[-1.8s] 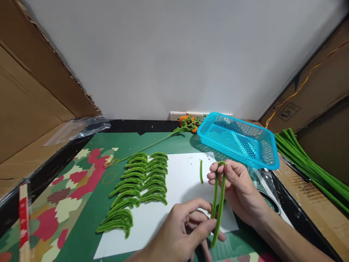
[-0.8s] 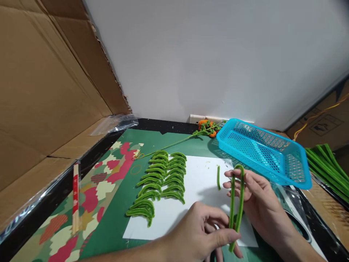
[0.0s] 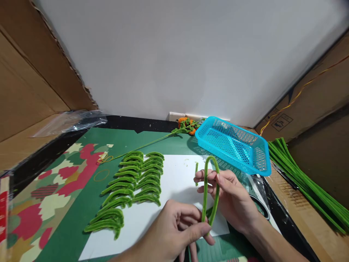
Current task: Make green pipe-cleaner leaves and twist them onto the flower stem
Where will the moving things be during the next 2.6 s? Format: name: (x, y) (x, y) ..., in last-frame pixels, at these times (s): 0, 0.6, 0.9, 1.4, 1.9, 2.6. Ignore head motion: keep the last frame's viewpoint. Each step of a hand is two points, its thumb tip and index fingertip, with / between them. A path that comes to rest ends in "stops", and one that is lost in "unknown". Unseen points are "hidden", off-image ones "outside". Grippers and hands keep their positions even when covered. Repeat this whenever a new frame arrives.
long green pipe cleaner: (216, 193) (219, 192) (221, 190) (217, 188) (215, 184) (218, 190)
left hand: (213, 224)/(210, 239) (211, 220)/(212, 231) (204, 205)/(207, 229) (203, 202)/(205, 225) (200, 197)/(196, 221) (199, 195)/(205, 216)
right hand: (217, 177)/(211, 180) (224, 184)/(219, 179) (229, 177)/(222, 176) (227, 171)/(227, 164) (230, 167)/(228, 158) (229, 167)/(228, 162)

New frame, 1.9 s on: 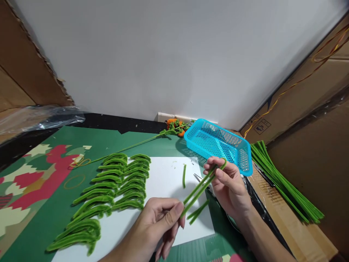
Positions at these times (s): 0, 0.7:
left hand: (187, 202)/(182, 227) (186, 200)/(191, 221)

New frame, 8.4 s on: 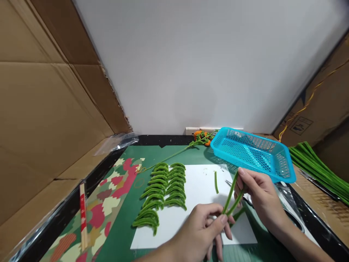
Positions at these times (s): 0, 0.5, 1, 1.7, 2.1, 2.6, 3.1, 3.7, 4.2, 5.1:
long green pipe cleaner: (233, 196) (236, 199) (239, 199) (243, 197) (243, 198) (246, 196) (254, 200) (247, 190) (244, 191) (246, 189)
left hand: (231, 215)/(232, 228) (232, 209)/(236, 225) (237, 220)/(242, 238) (238, 223)/(236, 241) (239, 225)/(234, 239) (235, 214)/(234, 228) (238, 223)/(237, 238) (234, 215)/(234, 230) (237, 221)/(236, 237) (236, 215)/(228, 233)
right hand: (238, 171)/(240, 192) (240, 169)/(239, 185) (236, 168)/(245, 189) (244, 167)/(243, 174) (246, 166)/(243, 171) (250, 164)/(246, 166) (260, 174)/(244, 165) (259, 169)/(249, 160) (255, 166)/(247, 160) (261, 165)/(253, 164)

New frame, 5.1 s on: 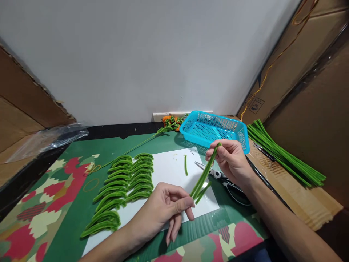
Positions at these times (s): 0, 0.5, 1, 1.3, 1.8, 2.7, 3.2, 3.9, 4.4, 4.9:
long green pipe cleaner: (206, 172) (201, 164) (200, 164) (200, 163) (197, 162) (196, 168) (191, 179) (189, 205) (192, 206) (189, 228)
left hand: (197, 199)/(192, 216) (188, 184)/(184, 202) (187, 184)/(185, 197) (186, 184)/(186, 200) (185, 181)/(186, 198) (192, 187)/(196, 199) (193, 189)/(194, 194) (193, 191)/(187, 185) (186, 187)/(185, 185) (185, 188)/(183, 186)
right hand: (218, 147)/(213, 146) (217, 138)/(209, 140) (217, 139)/(210, 142) (215, 139)/(210, 142) (215, 139)/(210, 142) (209, 142)/(203, 145) (198, 156)/(192, 151) (183, 185)/(193, 192) (187, 182)/(195, 194) (181, 200)/(191, 211)

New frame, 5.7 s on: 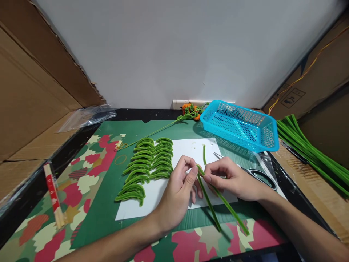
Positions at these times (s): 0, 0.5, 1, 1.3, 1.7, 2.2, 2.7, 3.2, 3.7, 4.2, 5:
long green pipe cleaner: (217, 196) (216, 197) (213, 198) (218, 196) (218, 184) (214, 194) (210, 198) (223, 182) (213, 167) (221, 175) (201, 168)
left hand: (202, 166)/(198, 172) (203, 167)/(200, 168) (202, 166)/(199, 171) (203, 168)/(201, 173) (208, 174)/(207, 180) (199, 165)/(198, 172) (207, 171)/(203, 175) (206, 170)/(203, 175) (197, 162)/(196, 170) (199, 163)/(207, 168) (198, 160)/(207, 169)
right hand: (201, 183)/(215, 191) (206, 178)/(217, 188) (205, 181)/(212, 189) (206, 179)/(214, 188) (211, 164)/(217, 176) (206, 173)/(210, 180) (203, 171)/(207, 173) (205, 169)/(204, 169) (207, 170)/(201, 169) (208, 170)/(200, 172) (214, 165)/(201, 168)

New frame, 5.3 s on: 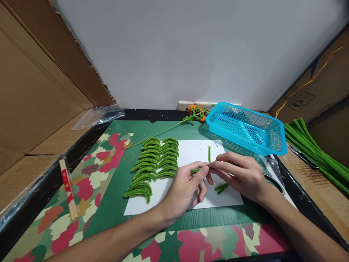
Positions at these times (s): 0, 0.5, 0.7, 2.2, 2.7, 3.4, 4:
long green pipe cleaner: (208, 168) (210, 165) (211, 165) (211, 158) (211, 162) (216, 163) (213, 160)
left hand: (210, 165)/(214, 175) (203, 159)/(203, 172) (208, 162)/(207, 171) (206, 160)/(209, 174) (209, 167)/(212, 169) (208, 162)/(211, 167) (208, 163)/(207, 172)
right hand: (215, 169)/(210, 166) (220, 165)/(213, 167) (219, 167)/(216, 167) (218, 158)/(215, 159) (213, 166)/(208, 168) (219, 168)/(209, 170) (216, 170)/(210, 170)

